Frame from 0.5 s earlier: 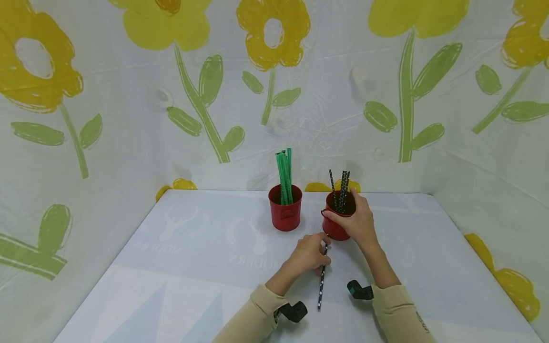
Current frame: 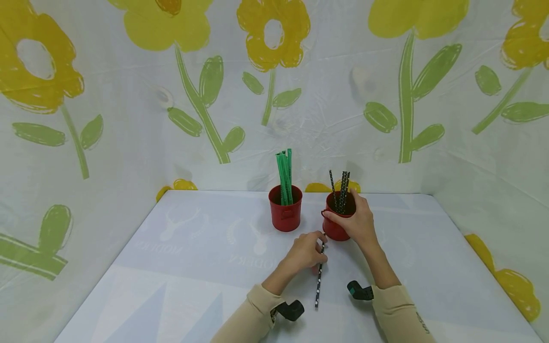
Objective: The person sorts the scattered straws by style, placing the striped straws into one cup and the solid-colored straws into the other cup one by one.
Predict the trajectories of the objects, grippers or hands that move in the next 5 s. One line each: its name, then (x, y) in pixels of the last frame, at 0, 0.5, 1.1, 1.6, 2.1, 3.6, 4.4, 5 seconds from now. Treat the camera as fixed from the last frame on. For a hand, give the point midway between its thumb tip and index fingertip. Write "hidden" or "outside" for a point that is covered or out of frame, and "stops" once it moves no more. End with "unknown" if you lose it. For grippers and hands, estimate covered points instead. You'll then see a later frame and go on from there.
black straw with white pattern: (320, 272) (317, 268) (315, 264) (314, 257) (315, 252) (319, 233) (322, 225) (323, 212)
left hand: (327, 253) (323, 250) (320, 246) (319, 239) (319, 233) (322, 216) (324, 208) (325, 194)

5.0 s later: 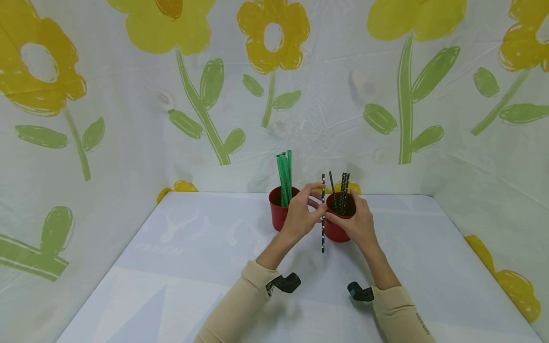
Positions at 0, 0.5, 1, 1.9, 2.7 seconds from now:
black straw with white pattern: (323, 213) (327, 196) (333, 181) (335, 177) (335, 176)
left hand: (325, 195) (329, 178) (334, 165) (336, 158) (336, 157)

